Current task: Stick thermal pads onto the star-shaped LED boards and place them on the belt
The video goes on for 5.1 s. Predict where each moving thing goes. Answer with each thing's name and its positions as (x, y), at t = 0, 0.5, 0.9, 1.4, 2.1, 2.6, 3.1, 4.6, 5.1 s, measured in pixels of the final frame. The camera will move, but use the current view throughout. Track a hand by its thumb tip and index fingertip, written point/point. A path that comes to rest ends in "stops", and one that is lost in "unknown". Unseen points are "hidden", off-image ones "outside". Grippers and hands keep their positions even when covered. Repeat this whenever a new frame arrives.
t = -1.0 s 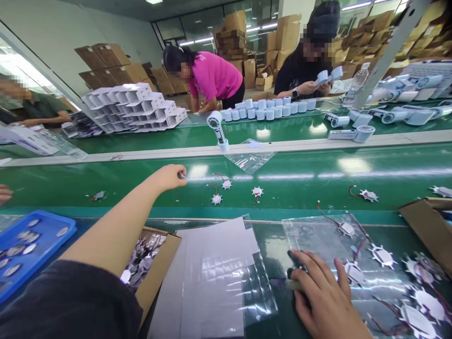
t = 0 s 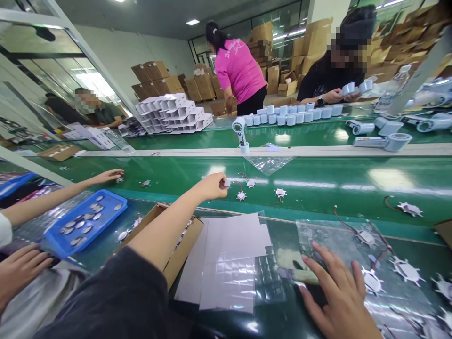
pale green utility knife: (300, 275) (300, 275) (300, 275) (300, 275) (302, 279) (293, 274) hidden (265, 271) (264, 271)
star-shaped LED board: (226, 183) (263, 269) (270, 274) (270, 276) (266, 252) (235, 185) hidden (262, 193) (262, 193)
star-shaped LED board: (241, 196) (241, 196) (241, 196) (241, 196) (241, 196) (241, 196) (258, 196) (293, 318) (293, 318)
left hand: (224, 195)/(225, 188) (267, 271)/(274, 253) (274, 293)/(277, 260) (277, 272)/(266, 248) (267, 248)/(263, 235) (235, 185)/(236, 180) (256, 199)/(258, 194) (247, 301)/(249, 293) (247, 298)/(249, 292)
right hand: (309, 285)/(305, 263) (285, 276)/(284, 256) (287, 277)/(287, 266) (287, 286)/(287, 263) (300, 277)/(295, 263) (299, 274)/(291, 263) (307, 278)/(301, 276) (264, 277)/(259, 270) (265, 277)/(259, 270)

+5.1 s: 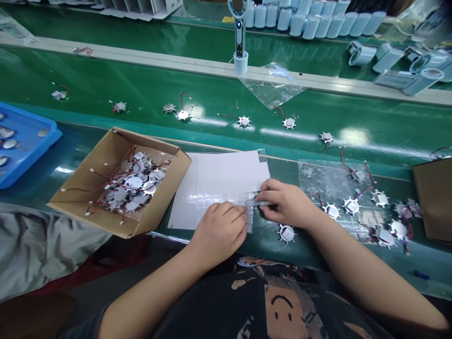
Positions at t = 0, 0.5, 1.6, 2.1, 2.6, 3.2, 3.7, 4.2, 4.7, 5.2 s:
pale green utility knife: (260, 202) (257, 200) (256, 198) (284, 194) stops
star-shaped LED board: (286, 233) (286, 233) (286, 233) hidden hidden (289, 233) (293, 228) (302, 234) (303, 231) (293, 207)
small grey thermal pad: hidden hidden hidden (249, 187) (287, 186) (324, 215) (331, 220) (298, 230) (297, 229) hidden
left hand: (247, 224)/(248, 219) (236, 203)/(237, 197) (240, 197)/(238, 201) (243, 186)/(242, 189) (285, 212)/(289, 192) (284, 238)/(286, 227) (296, 240)/(290, 213) (295, 238)/(297, 220) (296, 235)/(297, 219) (289, 225)/(289, 198)
right hand: (264, 207)/(257, 202) (264, 207)/(256, 202) (264, 206)/(258, 201) (281, 214)/(260, 184) (326, 186)/(283, 182) (380, 221)/(323, 206) (370, 230)/(315, 212) (349, 238)/(307, 221) (342, 241)/(302, 218) (295, 241)/(287, 206)

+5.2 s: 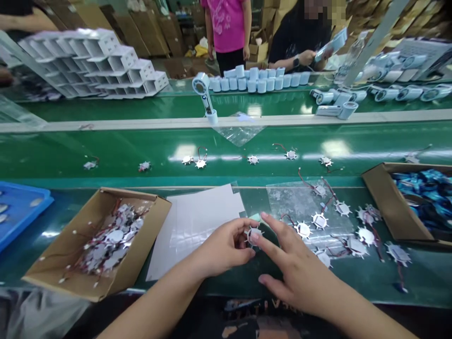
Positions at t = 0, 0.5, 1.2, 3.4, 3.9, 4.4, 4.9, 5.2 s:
pale green utility knife: (254, 218) (254, 218) (253, 228) hidden (257, 201) (306, 204) (333, 238) (304, 237)
star-shaped LED board: (253, 235) (230, 160) (259, 165) stops
star-shaped LED board: (90, 165) (90, 165) (90, 165) (106, 160) (172, 161) stops
left hand: (256, 254)/(259, 226) (233, 166)/(231, 154) (205, 162)/(203, 158) (117, 167)/(109, 163) (153, 155)/(154, 145) unknown
right hand: (270, 270)/(252, 235) (266, 247)/(255, 227) (263, 229)/(253, 229) unknown

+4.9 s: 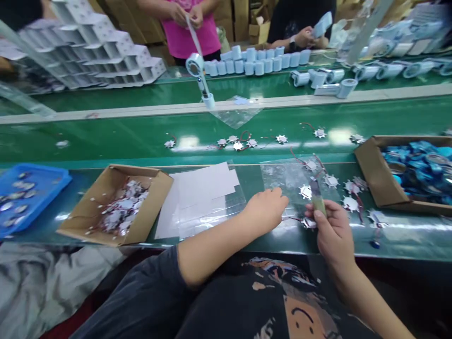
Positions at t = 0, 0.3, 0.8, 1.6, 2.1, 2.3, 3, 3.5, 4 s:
pale green utility knife: (318, 200) (293, 195) (244, 192) (249, 190) (249, 190) (249, 189) (247, 188) (255, 182) hidden
left hand: (276, 210)/(278, 208) (253, 227)/(255, 216) (232, 215)/(238, 208) (231, 210)/(236, 205) (232, 207)/(236, 204) (231, 206)/(236, 204) (231, 192)/(231, 193) (228, 190)/(228, 193) (220, 183)/(220, 184)
right hand: (318, 210)/(321, 202) (290, 208)/(289, 197) (247, 200)/(246, 192) (253, 194)/(250, 189) (254, 193)/(250, 189) (253, 193)/(250, 189) (253, 193)/(249, 187) (257, 189)/(254, 179) (237, 202)/(237, 182)

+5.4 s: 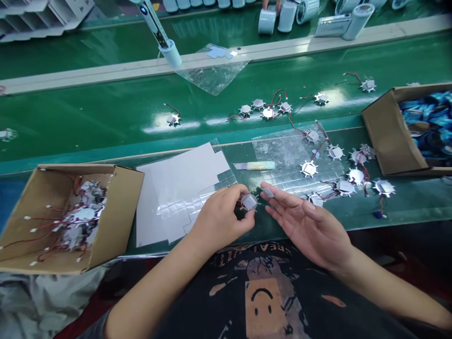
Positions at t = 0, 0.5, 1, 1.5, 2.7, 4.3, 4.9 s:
pale green utility knife: (256, 166) (256, 166) (256, 166) (256, 166) (375, 199) (273, 220) (249, 268)
star-shaped LED board: (249, 202) (247, 203) (246, 200) (231, 148) (241, 120) stops
star-shaped LED board: hidden hidden hidden hidden (331, 196) (253, 228) (224, 269)
small grey thermal pad: (268, 192) (256, 199) (247, 199) hidden hidden hidden hidden
left hand: (248, 210)/(248, 196) (246, 211)/(247, 195) (249, 208)/(250, 192) (232, 157)/(232, 142) (277, 183)/(284, 182) (229, 236)/(250, 206) (221, 284)/(231, 246)
right hand: (301, 201)/(270, 187) (291, 211)/(257, 193) (266, 235)/(252, 193) (254, 204)/(254, 169) (375, 209)/(383, 203) (260, 237)/(249, 207) (242, 267)/(226, 256)

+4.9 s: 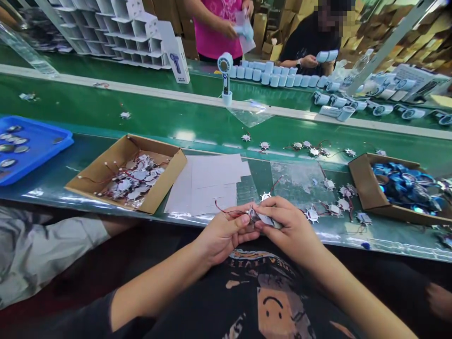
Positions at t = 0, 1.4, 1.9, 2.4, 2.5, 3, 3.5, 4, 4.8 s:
pale green utility knife: (267, 220) (293, 208) (295, 202) (269, 196) (270, 193) (222, 213) (217, 216) stops
star-shaped LED board: (251, 217) (263, 199) (266, 215) (258, 204) stops
left hand: (252, 219)/(255, 208) (269, 200)/(266, 198) (261, 219)/(270, 210) (245, 224)/(245, 217) (224, 227)/(226, 221) (199, 228)/(203, 218) stops
right hand: (260, 223)/(252, 212) (284, 214)/(284, 197) (285, 206)/(283, 192) (267, 200)/(266, 193) (269, 196)/(268, 189) (221, 217)/(220, 213) (217, 218)/(220, 214) stops

